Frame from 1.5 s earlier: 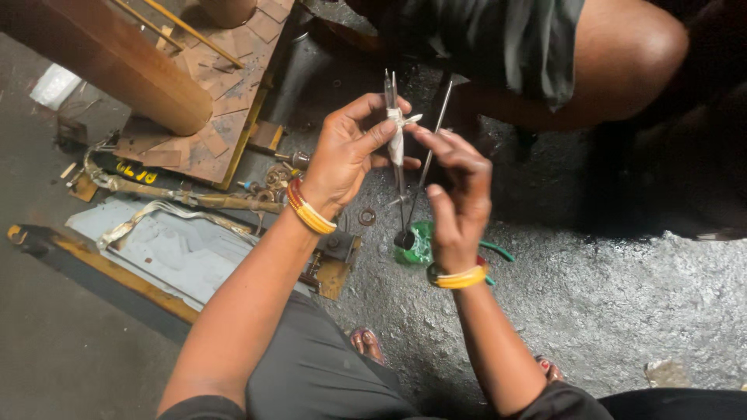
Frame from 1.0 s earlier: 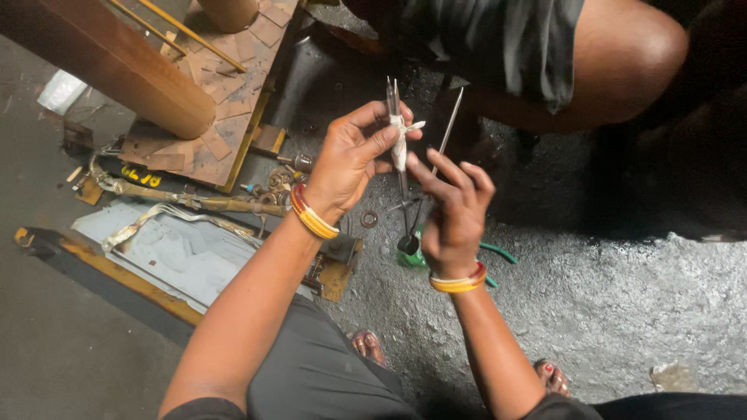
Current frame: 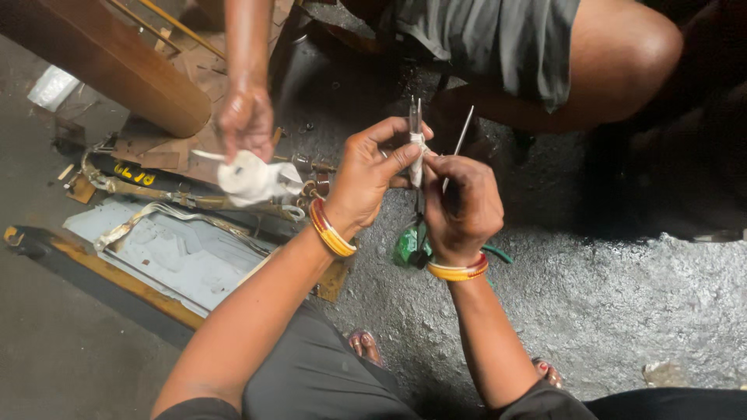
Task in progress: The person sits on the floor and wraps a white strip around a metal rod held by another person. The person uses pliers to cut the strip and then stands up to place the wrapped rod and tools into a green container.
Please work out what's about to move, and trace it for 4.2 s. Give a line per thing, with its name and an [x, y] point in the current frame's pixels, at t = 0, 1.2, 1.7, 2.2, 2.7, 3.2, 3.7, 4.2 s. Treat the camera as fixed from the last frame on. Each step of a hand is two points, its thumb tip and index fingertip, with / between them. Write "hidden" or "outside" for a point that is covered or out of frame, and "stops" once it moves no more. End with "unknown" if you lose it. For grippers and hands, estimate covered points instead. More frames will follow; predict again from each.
metal rod bundle wrapped with white strip: [417, 167] [415, 161] [415, 159] [417, 161] [408, 155] [401, 150] [438, 157] [441, 155]
left hand: [419, 146]/[426, 133] [411, 140]/[418, 126] [415, 138]/[420, 125] [416, 142]/[421, 128] [409, 136]/[413, 121] [405, 128]/[407, 109] [434, 160]/[442, 135] [435, 165]/[441, 140]
right hand: [428, 163]/[443, 165] [453, 203]/[443, 176] [449, 209]/[446, 175] [449, 209]/[450, 171] [444, 201]/[432, 172] [438, 205]/[431, 173] [436, 150]/[439, 135] [437, 147]/[441, 134]

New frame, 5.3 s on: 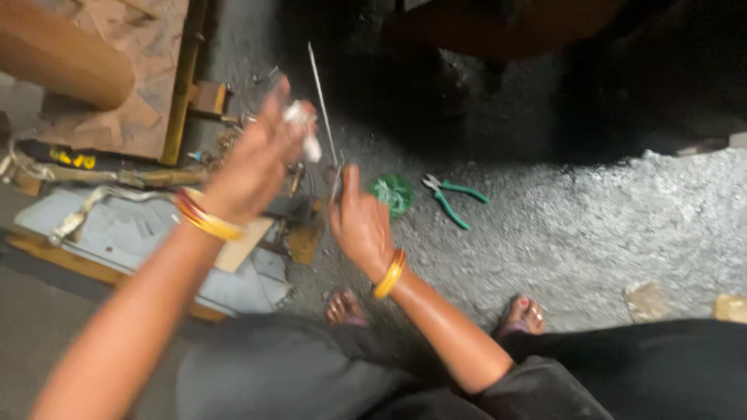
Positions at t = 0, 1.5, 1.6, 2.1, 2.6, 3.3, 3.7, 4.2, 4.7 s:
metal rod bundle wrapped with white strip: [310, 146] [181, 251] [188, 253] [151, 299] outside hidden hidden hidden hidden
green plastic container: [392, 195] [411, 191] [413, 190] [425, 198] [475, 316] hidden hidden hidden hidden
green-handled pliers: [451, 196] [452, 179] [449, 182] [454, 178] [451, 224] hidden hidden hidden hidden
roll of white tape: hidden [201, 247] [207, 246] [170, 279] hidden hidden hidden hidden hidden
left hand: [305, 119]/[292, 67] [222, 245]/[188, 230] [231, 246]/[199, 240] [194, 277]/[158, 279] outside unknown
right hand: [330, 199]/[342, 168] [427, 177]/[436, 170] [429, 183]/[435, 179] [443, 192]/[453, 189] [312, 129]/[345, 120] unknown

